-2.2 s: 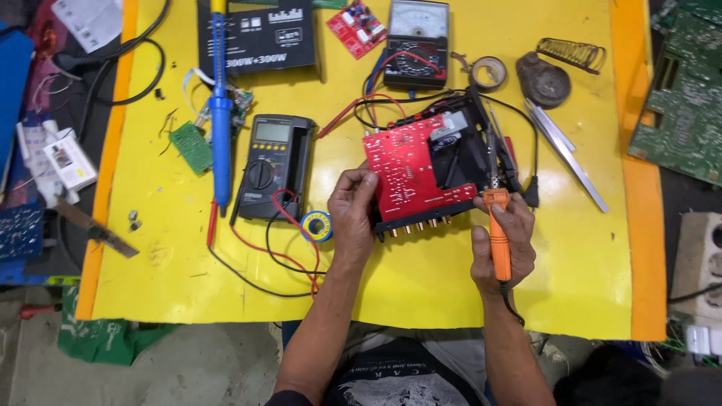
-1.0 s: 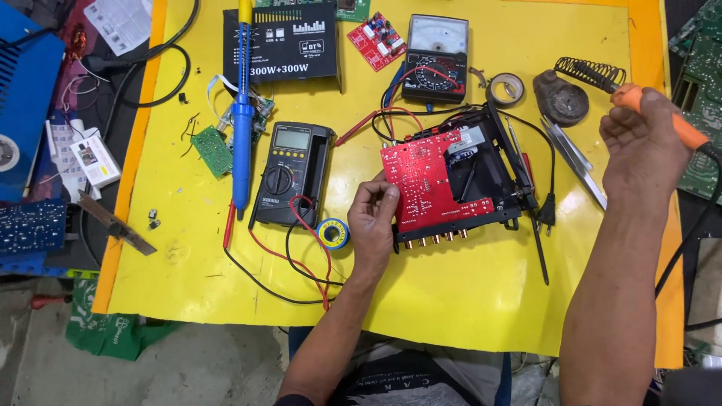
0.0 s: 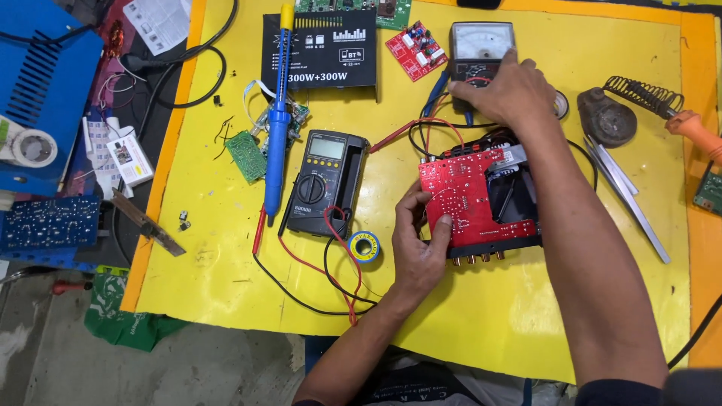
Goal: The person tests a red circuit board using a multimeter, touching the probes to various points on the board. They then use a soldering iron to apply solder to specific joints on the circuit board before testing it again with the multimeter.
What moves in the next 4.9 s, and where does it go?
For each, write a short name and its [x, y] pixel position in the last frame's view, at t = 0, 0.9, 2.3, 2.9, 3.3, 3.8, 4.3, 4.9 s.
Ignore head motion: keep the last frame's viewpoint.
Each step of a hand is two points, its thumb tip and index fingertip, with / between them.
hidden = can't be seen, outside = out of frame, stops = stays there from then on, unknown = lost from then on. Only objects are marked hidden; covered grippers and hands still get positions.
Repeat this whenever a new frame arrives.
digital multimeter: [326, 183] [326, 183] [326, 183] [326, 183] [330, 186] [340, 183] stops
red test probe: [259, 230] [260, 225] [379, 366] [450, 315] [519, 299] [516, 296] stops
black test probe: [285, 218] [285, 218] [408, 320] [456, 338] [513, 333] stops
blue desoldering pump with yellow cap: [279, 118] [279, 118] [279, 118] [279, 118] [279, 118] [279, 118] [274, 150] [271, 145]
left hand: [448, 219]/[430, 196] [289, 234]/[251, 220] [384, 367]/[396, 329] [441, 363]/[434, 273] [315, 197]/[303, 188] [326, 199]/[326, 183] [318, 165]/[317, 164] [319, 163]/[317, 164]
right hand: [448, 85]/[511, 52] [465, 246]/[464, 236] [399, 288]/[398, 268] [447, 308]/[449, 294] [520, 290]/[506, 274] [517, 285]/[501, 269] [507, 277]/[500, 270] [509, 276]/[495, 267]

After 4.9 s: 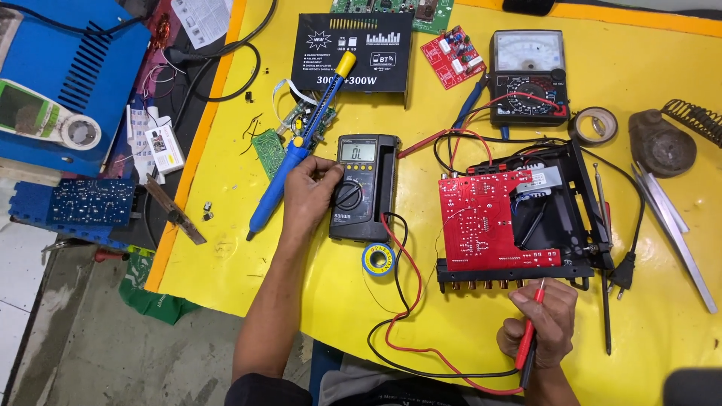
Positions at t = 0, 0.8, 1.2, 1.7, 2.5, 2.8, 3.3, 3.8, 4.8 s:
red test probe: [530, 327] [537, 326] [539, 327] [601, 324] [530, 282] [489, 288] [467, 246] [473, 247] [462, 244]
black test probe: [529, 359] [538, 360] [535, 358] [596, 365] [532, 330] [488, 326] [556, 301] [537, 303] [542, 290]
blue solder spool: [378, 259] [379, 265] [290, 207] [277, 197] stops
left hand: [341, 167]/[339, 168] [388, 277]/[383, 243] [306, 205]/[283, 188] [366, 257]/[355, 241] [397, 278]/[408, 256] [488, 291]/[511, 283] [464, 277]/[465, 255] [469, 275]/[468, 260] [464, 261]/[457, 260]
right hand: [530, 308]/[516, 296] [533, 309]/[527, 296] [533, 307]/[526, 293] [608, 302]/[593, 277] [498, 284]/[500, 252] [482, 280]/[475, 255] [561, 297]/[554, 238] [510, 268]/[495, 226] [517, 269]/[490, 228]

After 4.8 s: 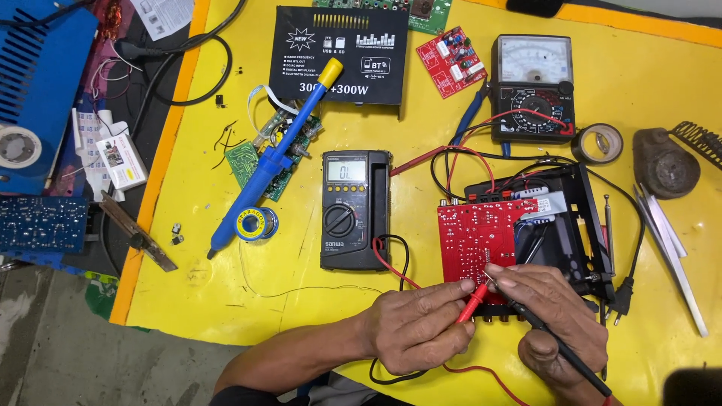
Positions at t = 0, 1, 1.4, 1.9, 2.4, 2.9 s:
black test probe: [547, 336] [551, 335] [552, 337] [563, 319] stops
right hand: [537, 347]/[500, 283] [529, 333]/[494, 285] [527, 332]/[491, 286] [545, 324]/[506, 275] [546, 308]/[508, 281] [539, 304]/[503, 283]

